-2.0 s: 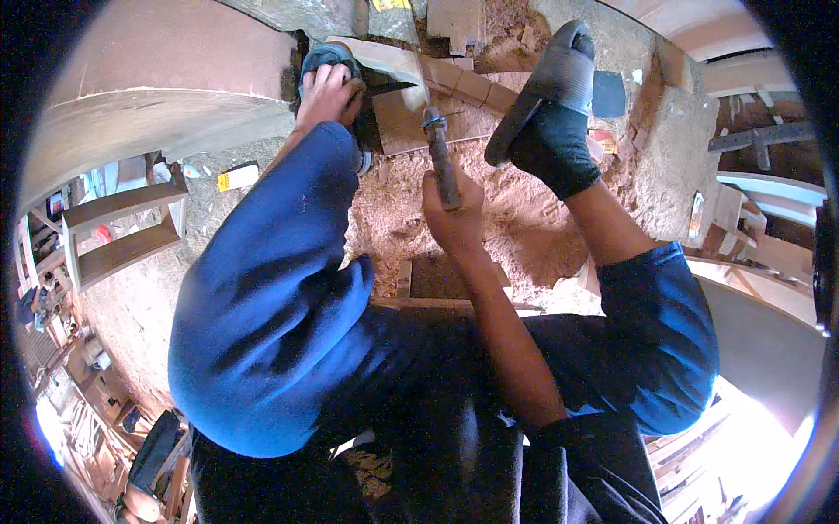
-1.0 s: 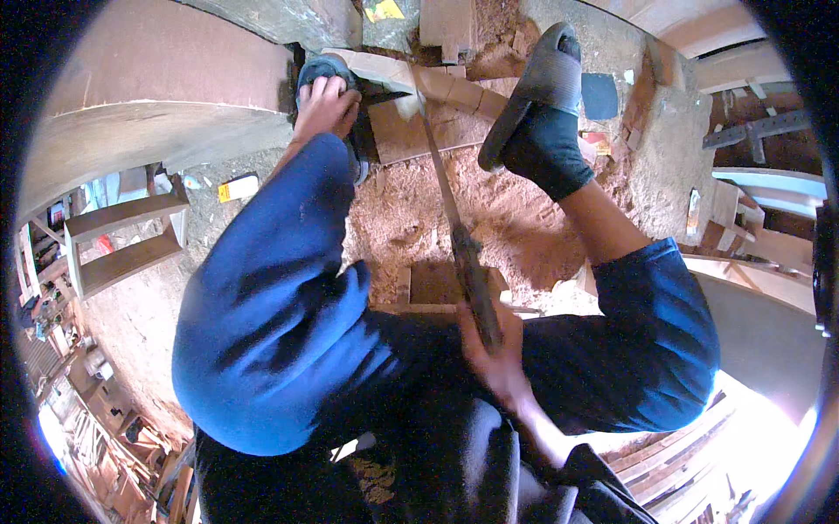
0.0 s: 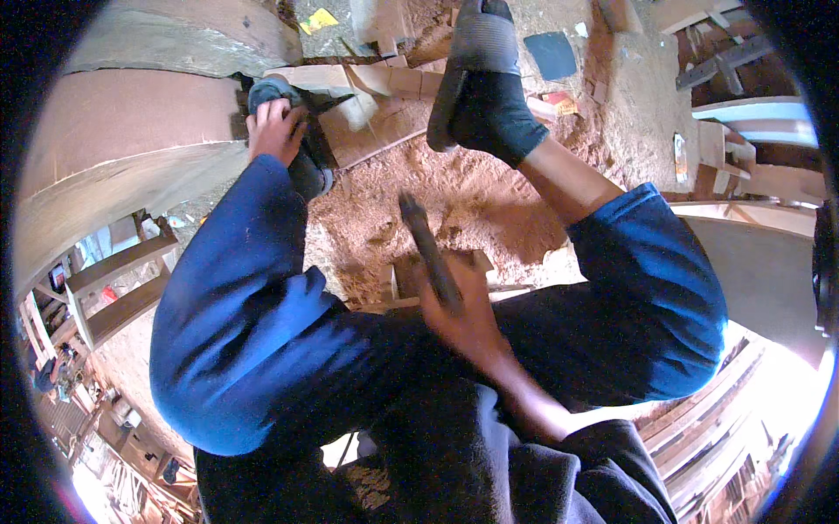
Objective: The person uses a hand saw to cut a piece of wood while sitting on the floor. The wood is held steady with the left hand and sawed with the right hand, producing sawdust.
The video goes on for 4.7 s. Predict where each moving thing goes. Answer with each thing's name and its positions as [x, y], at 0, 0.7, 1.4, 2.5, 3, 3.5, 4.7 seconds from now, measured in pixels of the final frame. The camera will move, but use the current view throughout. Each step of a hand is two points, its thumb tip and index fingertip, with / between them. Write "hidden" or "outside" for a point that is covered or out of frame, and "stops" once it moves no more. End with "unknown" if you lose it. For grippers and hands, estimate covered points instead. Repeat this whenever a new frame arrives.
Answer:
hand saw with dark handle: [405, 198] [430, 226] [403, 179] [382, 237] [391, 231] [411, 222] [413, 219]
left hand: [302, 124]/[302, 108] [331, 163]/[335, 142] [324, 152]/[316, 138] [327, 166]/[315, 158] [323, 163]/[315, 152] [322, 158]/[315, 144] [316, 167]/[310, 153]
right hand: [424, 282]/[433, 284] [437, 290]/[442, 293] [426, 258]/[433, 261] [417, 320]/[417, 308] [422, 308]/[427, 306] [439, 316]/[443, 301] [434, 288]/[442, 292]

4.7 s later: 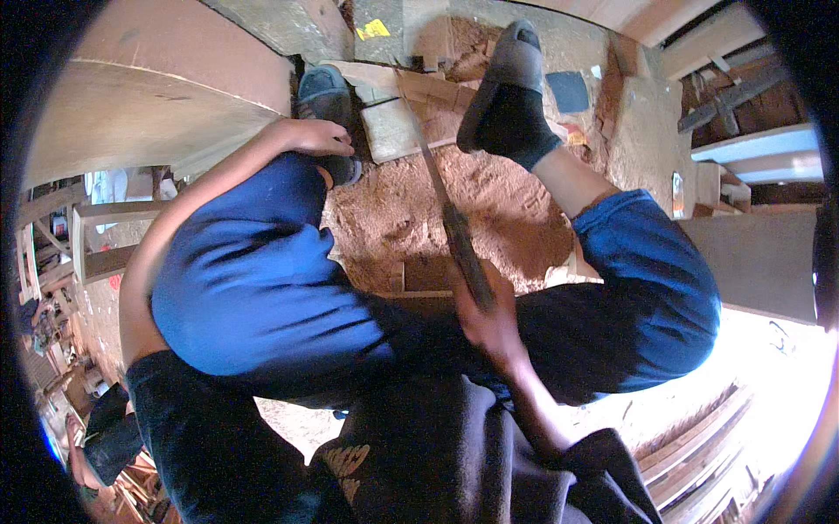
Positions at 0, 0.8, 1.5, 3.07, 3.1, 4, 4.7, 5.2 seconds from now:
hand saw with dark handle: [446, 202] [443, 196] [449, 205] [432, 170] [434, 175] [439, 194] [423, 134] [424, 135]
left hand: [358, 155]/[352, 145] [350, 156]/[344, 148] [355, 144]/[349, 133] [376, 142]/[369, 138] [377, 140]/[369, 135] [375, 140]/[369, 132] [377, 138]/[370, 132] [363, 150]/[355, 141]
right hand: [456, 267]/[461, 275] [445, 258]/[449, 263] [450, 264]/[458, 268] [434, 238]/[442, 246] [436, 244]/[444, 251] [443, 255]/[450, 258] [422, 183]/[429, 192] [433, 185]/[437, 192]

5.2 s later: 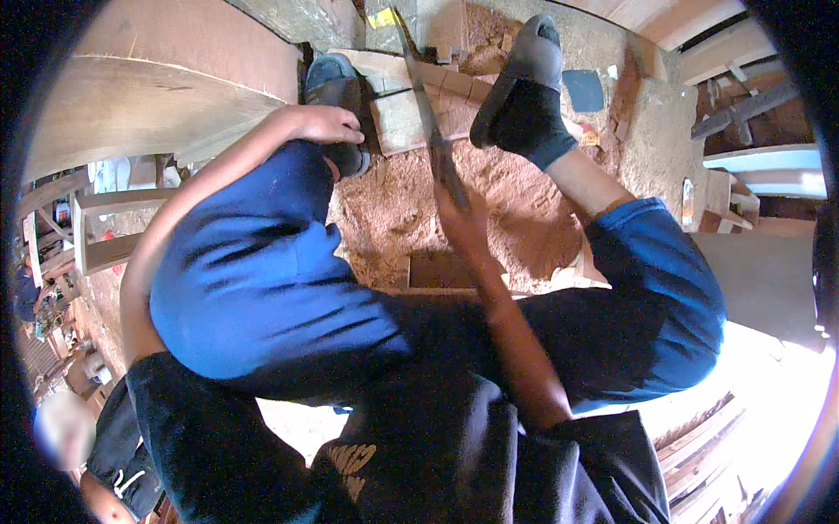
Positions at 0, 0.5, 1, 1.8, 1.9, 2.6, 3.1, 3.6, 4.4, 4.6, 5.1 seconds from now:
hand saw with dark handle: [431, 128] [435, 146] [435, 154] [455, 183] [445, 167] [465, 207] [466, 186] [455, 163] [452, 164] [471, 209] [460, 189]
left hand: [369, 141]/[359, 131] [373, 138]/[365, 129] [378, 141]/[367, 134] [373, 136]/[363, 126] [371, 138]/[364, 130] [382, 117]/[380, 98] [514, 490]/[551, 474] [564, 504]/[549, 498] [518, 514]/[555, 484] [519, 505]/[548, 480] [519, 437]/[524, 412]
right hand: [439, 179]/[443, 186] [436, 196]/[442, 203] [436, 212]/[442, 214] [460, 245]/[465, 249] [455, 235]/[460, 241] [463, 265]/[470, 272] [473, 256]/[476, 263] [467, 246]/[471, 254] [462, 242]/[467, 247] [478, 274]/[477, 267] [470, 256]/[473, 261]

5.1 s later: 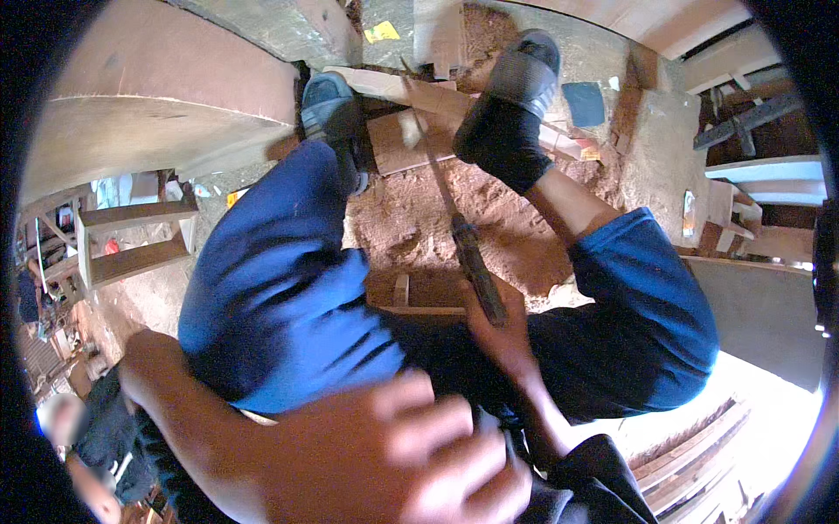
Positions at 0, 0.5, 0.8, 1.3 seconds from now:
left hand: [492, 476]/[497, 455] [539, 181]/[535, 135] [539, 179]/[529, 118] [527, 185]/[531, 160]

